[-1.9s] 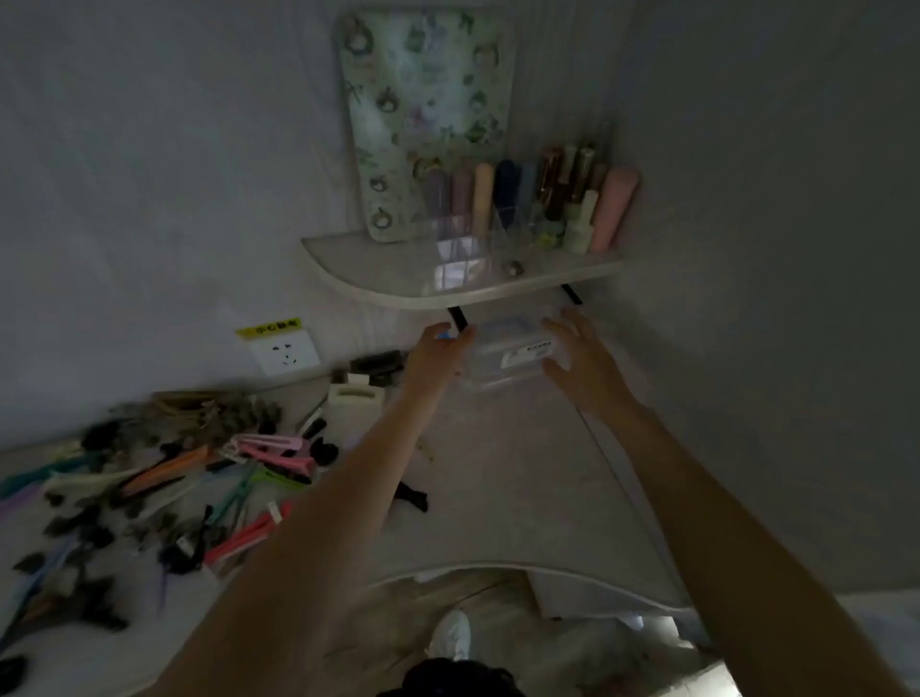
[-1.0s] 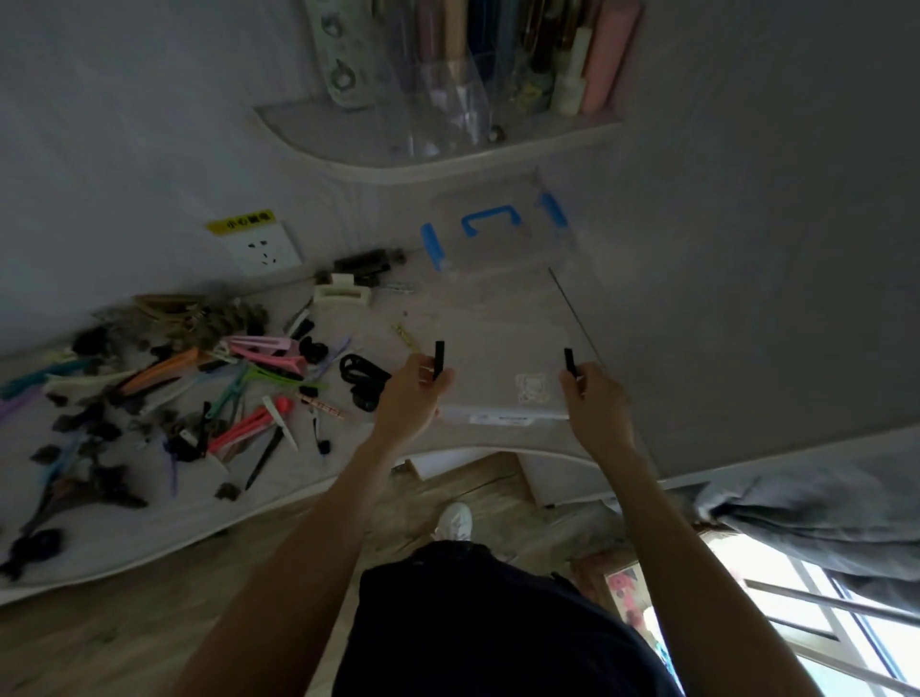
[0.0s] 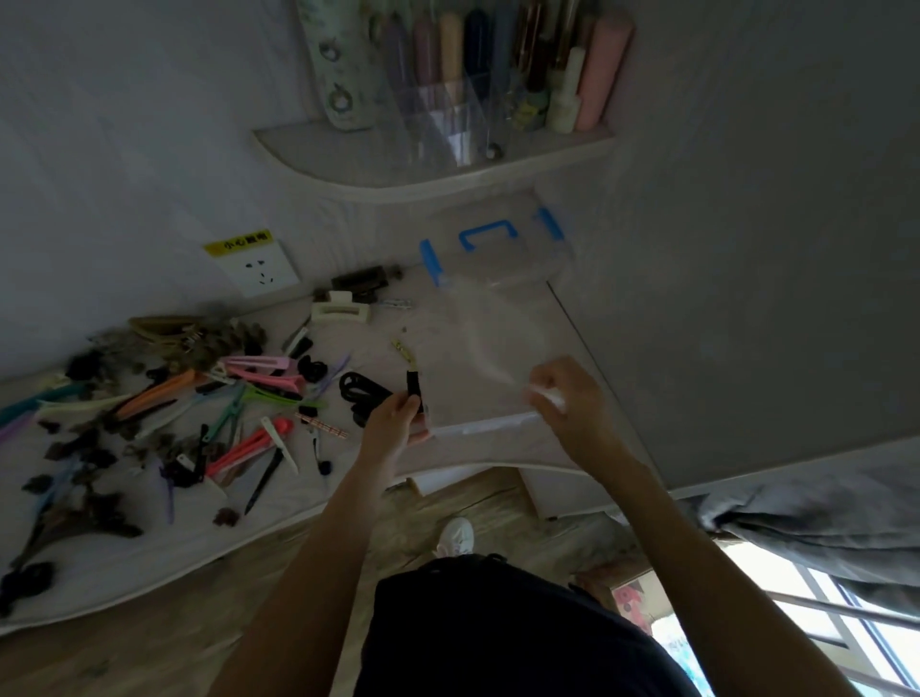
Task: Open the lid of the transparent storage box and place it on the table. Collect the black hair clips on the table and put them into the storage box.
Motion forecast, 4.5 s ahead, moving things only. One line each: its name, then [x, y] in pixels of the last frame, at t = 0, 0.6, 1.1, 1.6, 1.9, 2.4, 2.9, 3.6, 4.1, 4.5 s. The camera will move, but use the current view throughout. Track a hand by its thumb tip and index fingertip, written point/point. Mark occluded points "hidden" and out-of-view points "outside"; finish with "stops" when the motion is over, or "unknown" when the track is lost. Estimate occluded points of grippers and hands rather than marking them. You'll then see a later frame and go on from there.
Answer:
clear box with black latches: [482, 391] [526, 380] [539, 377] stops
clear plastic lid: [506, 342] [644, 357] hidden hidden hidden hidden hidden hidden hidden hidden
clear box with blue latches: [493, 254] [493, 254] [493, 254] [489, 253] [468, 296] [456, 297] [452, 290] [479, 286] [477, 293] [477, 293]
clear lid with blue handle: [489, 236] [489, 236] [489, 236] [489, 236] [470, 279] [459, 281] [524, 246] [571, 244] stops
left hand: [416, 403]/[423, 404] [478, 394]/[471, 393] [466, 355]/[454, 363] [448, 258]/[427, 266] [408, 302]/[412, 312] [393, 313]/[401, 317] [389, 301]/[396, 304] [419, 290]/[432, 298] [382, 322]/[383, 314] [341, 463]/[288, 413]
right hand: [529, 390]/[533, 385] [650, 384]/[650, 394] [593, 377]/[596, 356] [502, 308]/[496, 276] [528, 282]/[532, 269] [457, 346]/[446, 319] [526, 267]/[529, 250] [596, 293]/[605, 248] [532, 317]/[522, 298] [366, 442]/[384, 361]

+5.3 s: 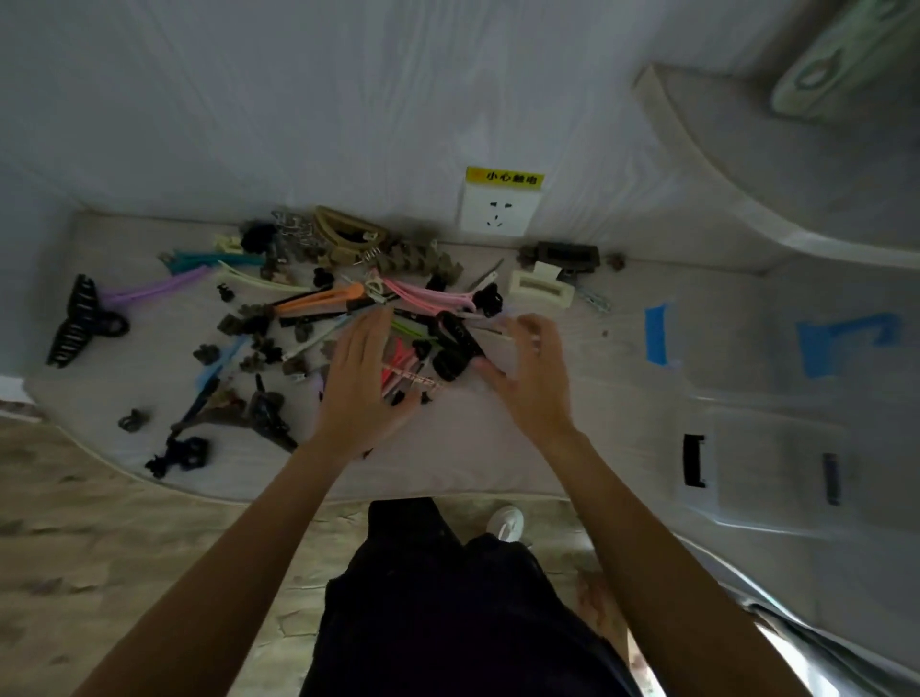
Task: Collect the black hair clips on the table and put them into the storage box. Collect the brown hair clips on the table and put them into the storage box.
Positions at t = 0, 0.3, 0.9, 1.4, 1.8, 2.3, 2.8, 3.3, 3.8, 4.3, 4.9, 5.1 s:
large black claw clip: [456, 345] [473, 353] [441, 376] [421, 370] [435, 370] [439, 366] [464, 356] [582, 371] [795, 364] [733, 332] [721, 344] [721, 344]
brown openwork claw clip: [244, 412] [244, 412] [244, 412] [254, 420] [310, 378] [312, 387] [293, 350] [458, 287] [792, 335] [700, 345] [697, 359] [697, 359]
cream rectangular claw clip: [542, 287] [541, 286] [469, 330] [492, 323] stops
dark brown rectangular claw clip: [563, 257] [562, 256] [479, 282] stops
long coral red hair clips: [397, 365] [392, 371] [382, 382] [374, 392] stops
left hand: [423, 379]/[391, 310] [468, 386]/[468, 327] [430, 401]/[430, 338] [211, 405]/[170, 388] [319, 357]/[296, 336] [311, 420]/[312, 355] [324, 366]/[298, 321] [487, 311]/[461, 271] [792, 372]/[817, 295] [693, 360]/[702, 313] [630, 331]/[626, 300] [463, 330]/[453, 300]
right hand: [475, 352]/[502, 312] [564, 263]/[590, 239] [464, 299]/[476, 273] [375, 437]/[382, 372] [421, 398]/[433, 352] [428, 389]/[420, 358] [472, 357]/[467, 335] [615, 378]/[616, 349] [855, 373]/[879, 345] [790, 335]/[793, 308] [710, 363]/[699, 340] [540, 364]/[532, 322]

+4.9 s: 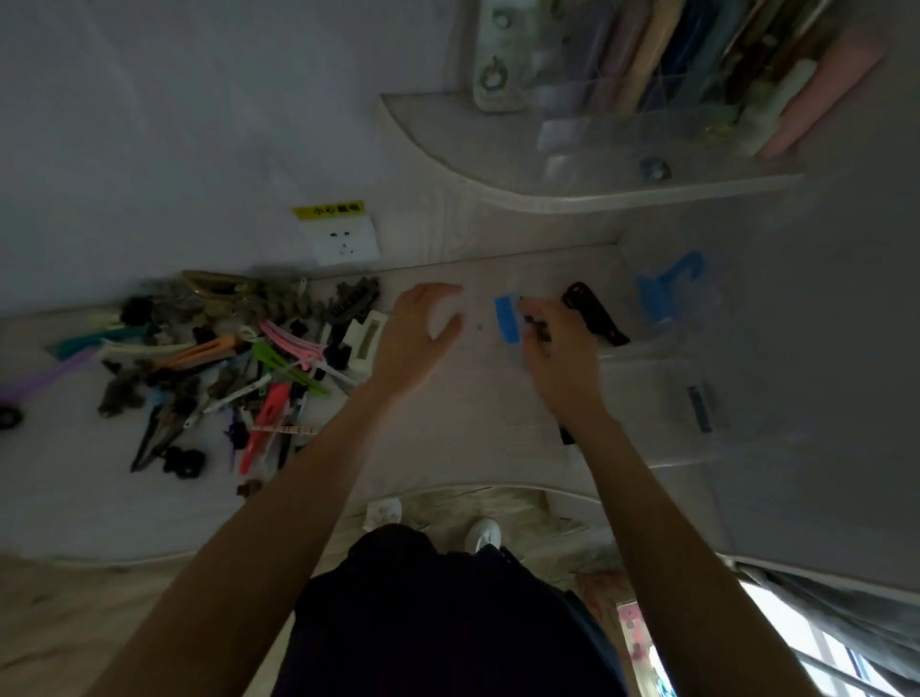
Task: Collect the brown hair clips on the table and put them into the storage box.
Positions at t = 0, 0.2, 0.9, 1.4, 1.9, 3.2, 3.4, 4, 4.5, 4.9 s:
cream rectangular claw clip: [365, 342] [365, 342] [411, 352] [583, 280] [637, 291] [608, 308] [608, 308] [608, 308] [608, 308] hidden
dark brown rectangular claw clip: [354, 302] [354, 302] [372, 289] [392, 284] [585, 306] [556, 328] [556, 328] hidden hidden hidden
olive wavy claw clip: [280, 303] [280, 303] [280, 303] hidden hidden [296, 306] [257, 292] [101, 337] [453, 305] [553, 324]
tan curved claw clip: [220, 286] [220, 286] [220, 286] [220, 286] [220, 286] [220, 286] [220, 286] [212, 293] [544, 323] [653, 303]
left hand: [458, 314]/[455, 289] [320, 349]/[309, 324] [368, 300]/[352, 277] [370, 283]/[369, 274] [583, 300]/[578, 303] [274, 317]/[270, 285] [222, 304]/[222, 284] [109, 373]/[104, 345] [451, 323]/[449, 285] [532, 317]/[561, 287]
right hand: [529, 325]/[519, 308] [396, 363]/[381, 327] [425, 355]/[414, 326] [566, 299]/[594, 291] [630, 289]/[663, 284] [338, 372]/[331, 344] [308, 327]/[298, 311] [198, 313]/[206, 275] [521, 334]/[540, 321] [648, 307]/[674, 285]

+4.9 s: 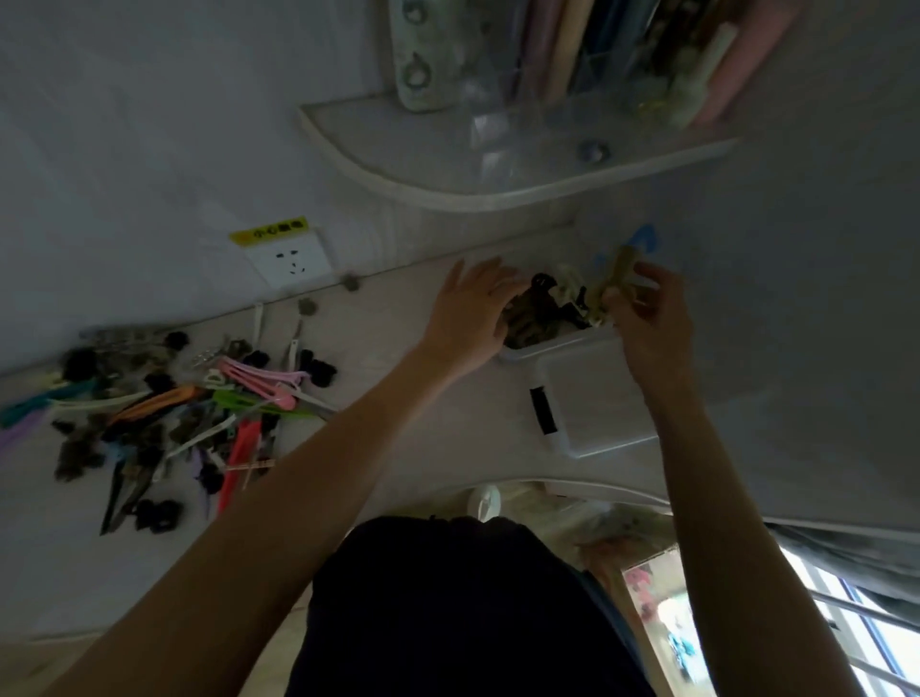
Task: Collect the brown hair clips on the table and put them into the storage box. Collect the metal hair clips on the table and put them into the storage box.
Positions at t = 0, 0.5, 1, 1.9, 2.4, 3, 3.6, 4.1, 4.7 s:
olive wavy claw clip: [520, 316] [500, 306] stops
tan curved claw clip: [615, 283] [580, 289] [551, 295] stops
silver metal claw clip: [129, 345] [129, 345] [129, 345] [129, 345] [135, 352] [214, 329] [582, 289] [587, 322] hidden
small black claw clip: hidden hidden hidden [206, 408] [277, 392] [375, 368] [636, 292] [606, 276] hidden
left hand: [499, 312]/[524, 279] [484, 328]/[477, 294] [204, 454]/[184, 435] [101, 448]/[85, 429] [130, 368]/[120, 332] [218, 346]/[218, 341] [582, 297]/[571, 282] [583, 340]/[575, 323] [517, 339]/[520, 312]
right hand: [610, 289]/[633, 264] [540, 313]/[528, 299] [307, 445]/[290, 392] [197, 409]/[194, 393] [196, 413]/[187, 396] [360, 372]/[370, 347] [625, 304]/[637, 284] [606, 284]/[611, 262] [564, 303]/[546, 286]

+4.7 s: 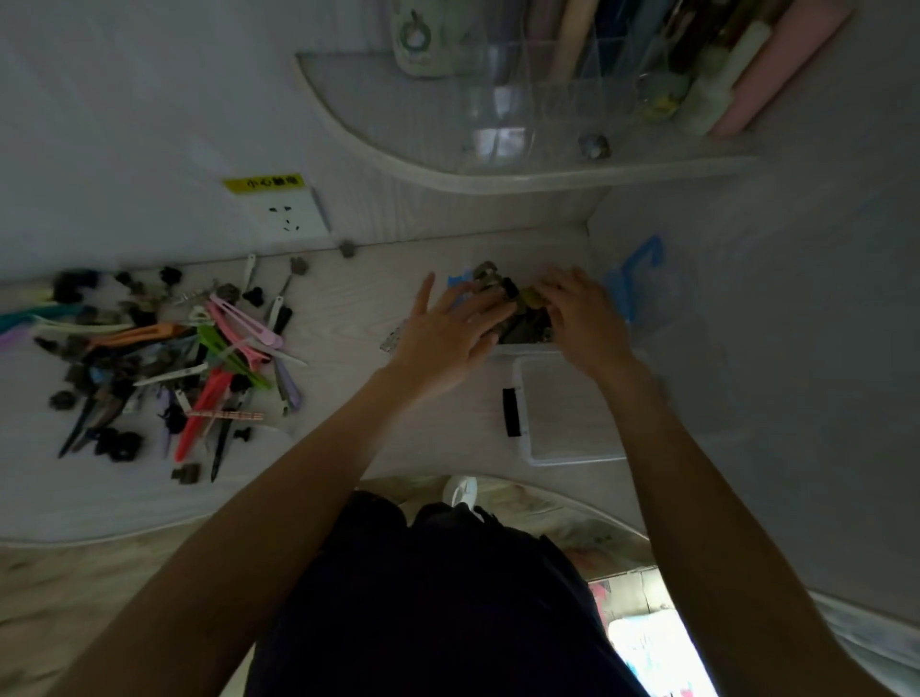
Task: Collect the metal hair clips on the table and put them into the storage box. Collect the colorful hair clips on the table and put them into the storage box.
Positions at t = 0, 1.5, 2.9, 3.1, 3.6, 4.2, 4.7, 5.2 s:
long coral red hair clips: [203, 411] [228, 377] [186, 357] [182, 350] [191, 332] [503, 372] [584, 420] [512, 405]
long pink hair clips: [243, 329] [243, 329] [248, 320] [257, 326] [334, 302] [556, 413] [533, 398] [510, 382]
left hand: [494, 334]/[505, 307] [228, 377]/[214, 370] [192, 353]/[185, 342] [176, 349]/[173, 340] [196, 337]/[204, 343] [502, 382]/[506, 375] [572, 422]/[594, 388] [435, 406]/[438, 379]
right hand: [554, 305]/[539, 285] [332, 379]/[331, 355] [248, 340]/[270, 314] [261, 344]/[277, 316] [317, 313]/[341, 320] [576, 410]/[581, 402] [610, 452]/[607, 449] [523, 439]/[513, 426]

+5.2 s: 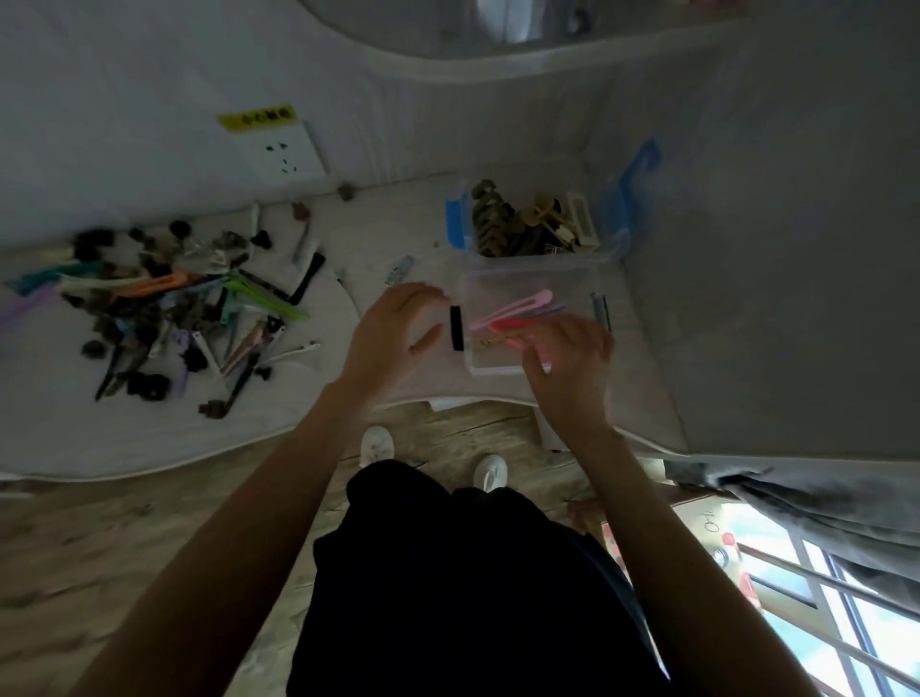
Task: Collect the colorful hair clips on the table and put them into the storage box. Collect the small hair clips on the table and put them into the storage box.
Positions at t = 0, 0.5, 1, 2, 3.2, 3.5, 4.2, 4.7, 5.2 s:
long lime green hair clip: [264, 297] [264, 297] [264, 297] [283, 297] [286, 239] [299, 247] [544, 281] [524, 308] [504, 335]
small silver snap clip: [400, 270] [395, 294] [391, 318] [345, 323] [353, 280] [429, 278] hidden hidden hidden
left hand: [441, 323]/[442, 298] [325, 325]/[326, 325] [324, 290]/[330, 283] [266, 292]/[274, 271] [271, 250]/[275, 239] [310, 263]/[299, 280] [535, 294]/[528, 278] [406, 295]/[414, 287] [221, 361]/[207, 360]
right hand: [529, 348]/[518, 336] [374, 272]/[386, 254] [377, 322]/[387, 304] [334, 315]/[346, 305] [339, 272]/[362, 265] [399, 262]/[421, 271] [568, 338]/[553, 321] [483, 307]/[469, 302] [274, 372]/[261, 371]

